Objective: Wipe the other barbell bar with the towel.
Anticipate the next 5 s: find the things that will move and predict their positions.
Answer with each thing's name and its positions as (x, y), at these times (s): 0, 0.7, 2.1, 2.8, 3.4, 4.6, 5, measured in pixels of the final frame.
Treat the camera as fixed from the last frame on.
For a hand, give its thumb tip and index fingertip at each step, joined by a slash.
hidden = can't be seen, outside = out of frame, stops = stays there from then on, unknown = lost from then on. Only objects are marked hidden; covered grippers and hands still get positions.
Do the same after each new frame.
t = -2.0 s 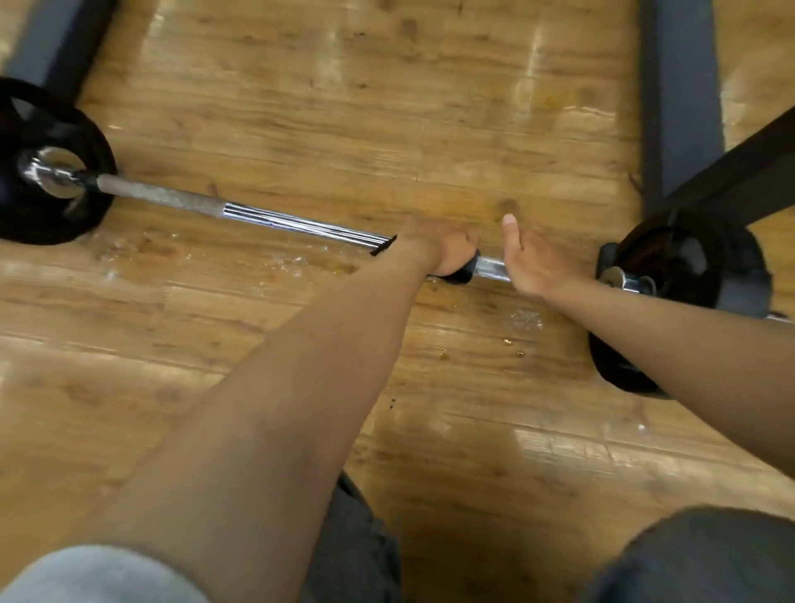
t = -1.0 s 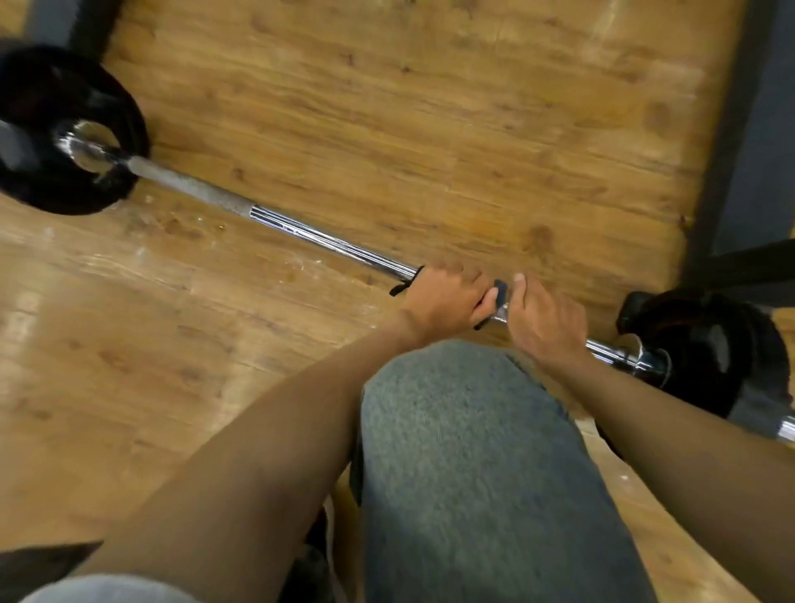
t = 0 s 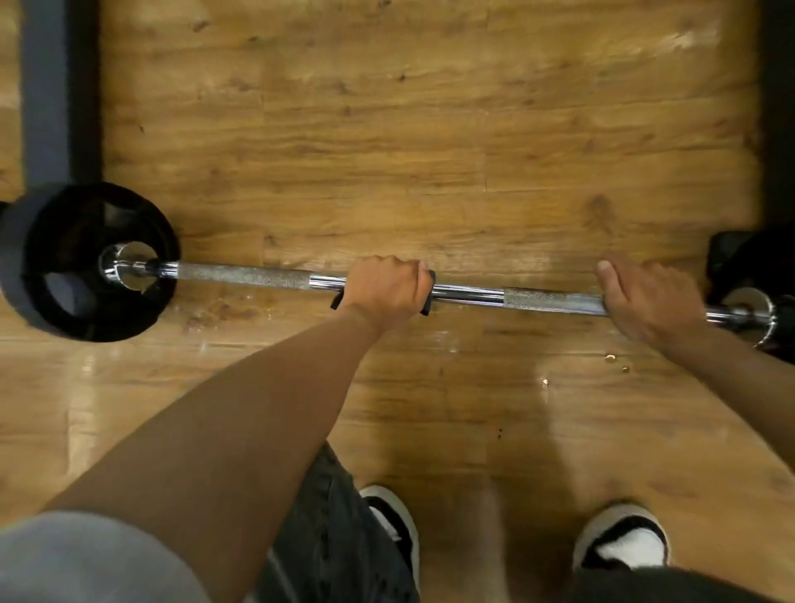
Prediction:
dark blue towel: (388, 291) (388, 289) (439, 290) (387, 294) (381, 286) (386, 286) (373, 277)
left hand: (422, 260)/(406, 290) (421, 262)/(402, 289) (476, 268)/(454, 292) (415, 275)/(406, 287) (436, 317)/(410, 281) (402, 311)/(386, 294) (405, 293)/(394, 285)
right hand: (610, 260)/(613, 271) (502, 252)/(512, 264) (504, 232)/(512, 279) (548, 232)/(554, 260) (537, 219)/(539, 262) (519, 217)/(521, 262) (528, 225)/(531, 256)

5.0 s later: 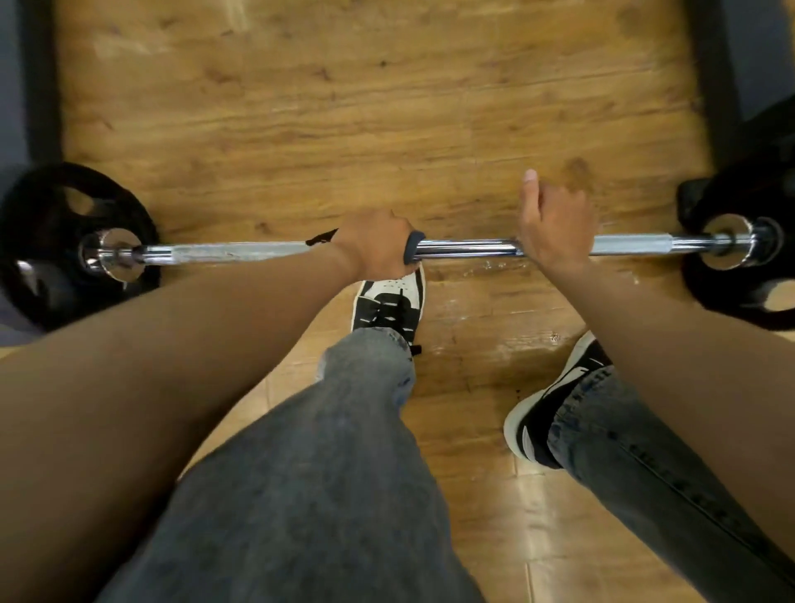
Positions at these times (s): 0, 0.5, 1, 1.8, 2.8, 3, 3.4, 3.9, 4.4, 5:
dark blue towel: (383, 246) (481, 244) (422, 254) (423, 253) (317, 255) (362, 251) (264, 259) (219, 258) (198, 268) (153, 270)
left hand: (416, 258)/(404, 253) (520, 267)/(509, 243) (459, 288)/(442, 261) (448, 266)/(441, 259) (358, 269)/(344, 254) (385, 269)/(380, 248) (306, 271)/(298, 249) (266, 247)/(254, 245) (259, 238)/(237, 272) (195, 230)/(174, 278)
right hand: (534, 171)/(534, 208) (530, 169)/(532, 213) (516, 178)/(527, 225) (470, 201)/(490, 232) (389, 199)/(434, 250) (388, 191)/(424, 234) (355, 212)/(383, 247) (331, 210)/(365, 254) (339, 200)/(364, 246) (303, 218)/(336, 250)

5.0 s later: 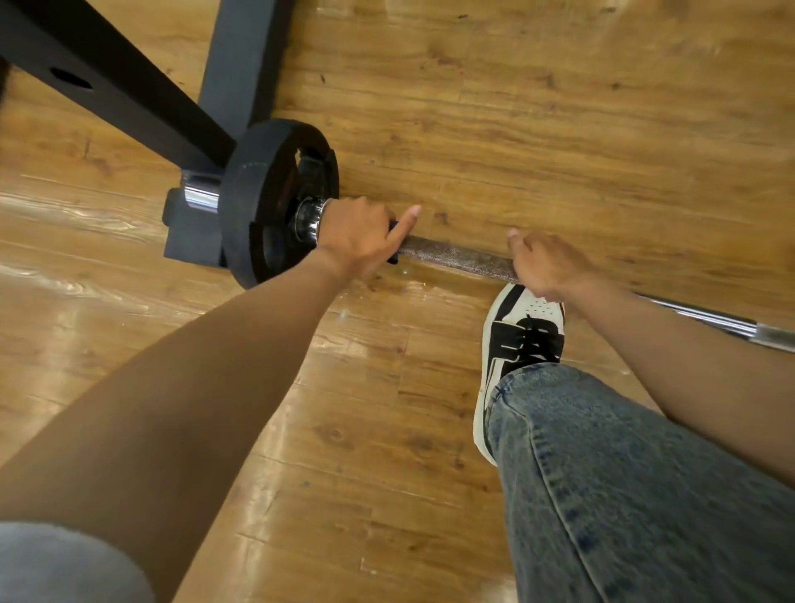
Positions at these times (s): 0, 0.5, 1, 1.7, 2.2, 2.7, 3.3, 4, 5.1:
dark blue towel: (360, 236) (368, 223) (360, 274) (443, 278) (503, 279) (535, 285) (552, 288) (523, 281) (508, 268)
chrome barbell with black plates: (636, 301) (640, 295) (638, 330) (638, 322) (643, 312) (627, 309) (631, 308) (625, 305) (621, 298)
left hand: (415, 209)/(372, 249) (419, 196)/(389, 215) (411, 242)/(371, 285) (511, 250)/(462, 296) (568, 254)/(520, 292) (593, 262)/(570, 268) (629, 262)/(577, 297) (582, 330)/(533, 293) (536, 316)/(524, 280)
right hand: (514, 226)/(524, 266) (521, 207)/(531, 249) (520, 247)/(528, 286) (587, 233)/(571, 270) (690, 240)/(659, 275) (720, 241)/(682, 259) (703, 229)/(663, 266) (705, 230)/(666, 275) (707, 219)/(672, 262)

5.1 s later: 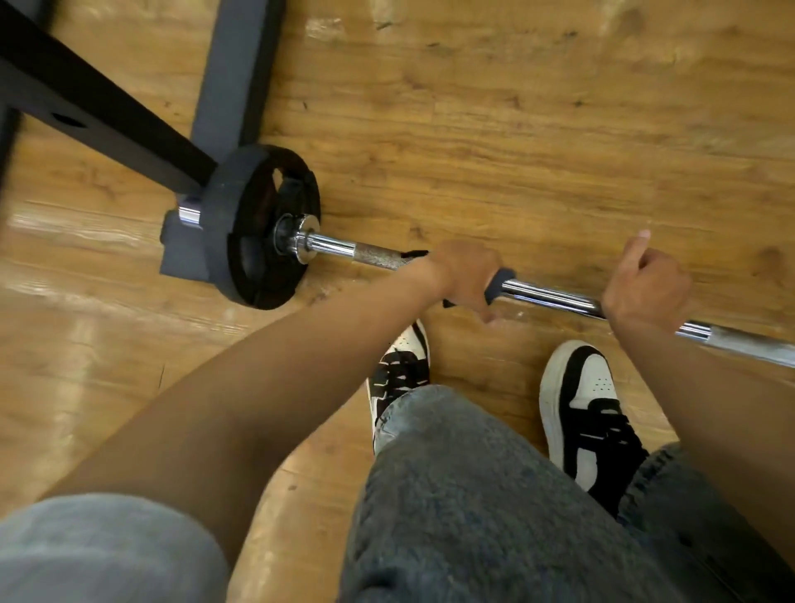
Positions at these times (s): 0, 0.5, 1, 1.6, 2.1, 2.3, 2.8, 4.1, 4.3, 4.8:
dark blue towel: (472, 279) (497, 279) (351, 248) (355, 248) (394, 257) (348, 249) (326, 229) (326, 225) (318, 237) (322, 240)
chrome barbell with black plates: (578, 305) (582, 304) (596, 306) (599, 305) (592, 306) (588, 308) (566, 300) (554, 292) (550, 301) (556, 303)
left hand: (498, 323)/(489, 290) (526, 331)/(511, 292) (361, 288)/(370, 248) (377, 281)/(380, 243) (419, 293)/(423, 252) (366, 265)/(364, 236) (361, 244)/(320, 204) (348, 229)/(309, 190) (358, 193)/(330, 230) (340, 203)/(336, 224)
right hand: (650, 229)/(628, 270) (647, 227)/(628, 268) (645, 226)/(625, 273) (639, 228)/(620, 274) (436, 215)/(452, 246) (434, 219)/(457, 251) (428, 217)/(458, 255) (425, 216)/(458, 253) (422, 226)/(455, 262) (426, 230)/(455, 263)

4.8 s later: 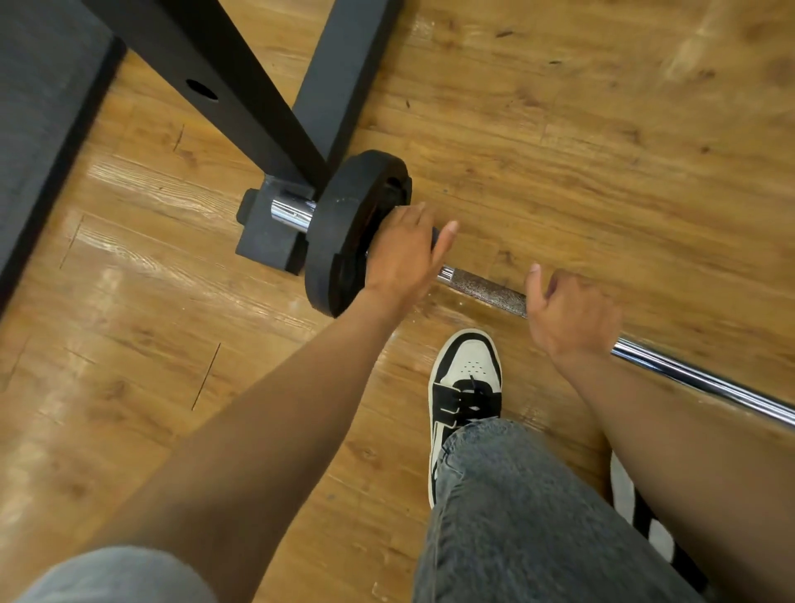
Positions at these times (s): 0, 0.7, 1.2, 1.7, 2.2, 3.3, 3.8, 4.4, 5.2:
dark blue towel: (420, 252) (423, 242) (426, 249) (409, 254) (441, 250) (452, 248) (453, 242) (441, 275) (429, 294)
chrome barbell with black plates: (681, 370) (678, 365) (678, 370) (680, 369) (685, 369) (688, 370) (690, 371) (691, 367) (717, 373)
left hand: (453, 219)/(434, 237) (487, 210)/(432, 249) (448, 212)/(424, 213) (435, 240)/(379, 242) (417, 212)/(429, 233) (411, 220)/(463, 227) (404, 222)/(458, 225) (374, 250)/(429, 250) (414, 280)/(418, 268)
right hand: (538, 263)/(557, 301) (540, 256)/(557, 298) (540, 263)/(556, 304) (540, 262)/(556, 303) (540, 263)/(558, 305) (540, 258)/(557, 297) (540, 261)/(557, 299) (543, 259)/(560, 297) (540, 252)/(562, 273)

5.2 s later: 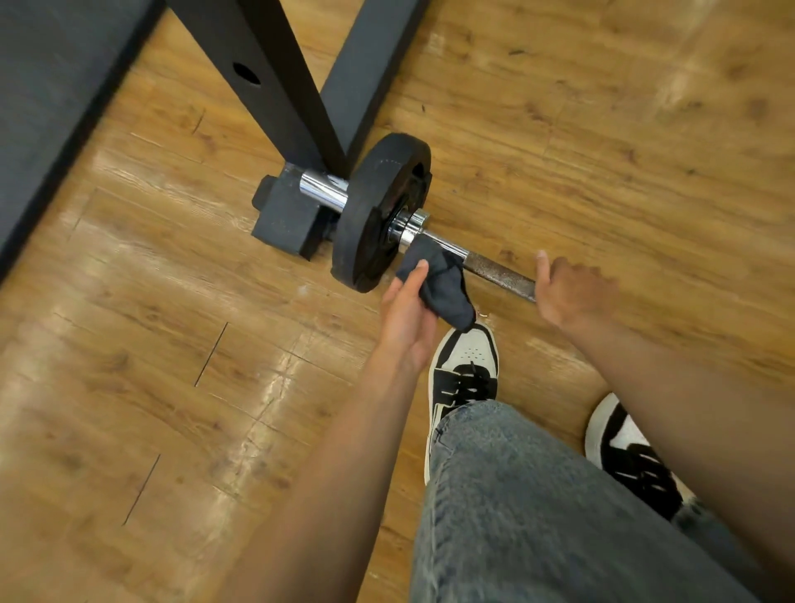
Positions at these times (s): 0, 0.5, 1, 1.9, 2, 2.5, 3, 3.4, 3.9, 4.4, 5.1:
dark blue towel: (440, 281) (369, 137) (372, 195) (425, 145) (426, 147) (426, 150) (424, 143) (409, 113) (341, 227) (318, 230) (321, 249)
chrome barbell with black plates: (696, 361) (696, 391) (696, 391) (698, 369) (691, 369) (673, 355) (674, 356) (656, 352) (627, 357) (596, 349) (587, 359)
left hand: (428, 267)/(431, 257) (375, 173)/(378, 149) (390, 227)/(388, 200) (443, 151)/(424, 125) (443, 151)/(421, 124) (435, 153)/(417, 126) (438, 140)/(432, 143) (420, 117)/(407, 153) (340, 253)/(355, 224) (310, 238)/(322, 229) (326, 273)/(329, 254)
right hand: (543, 250)/(560, 273) (482, 215)/(505, 224) (495, 274)/(520, 278) (453, 208)/(465, 233) (449, 217)/(462, 237) (451, 214)/(461, 243) (453, 219)/(464, 246) (452, 221)/(462, 245) (443, 248)/(452, 278) (432, 263)/(445, 290) (415, 263)/(435, 295)

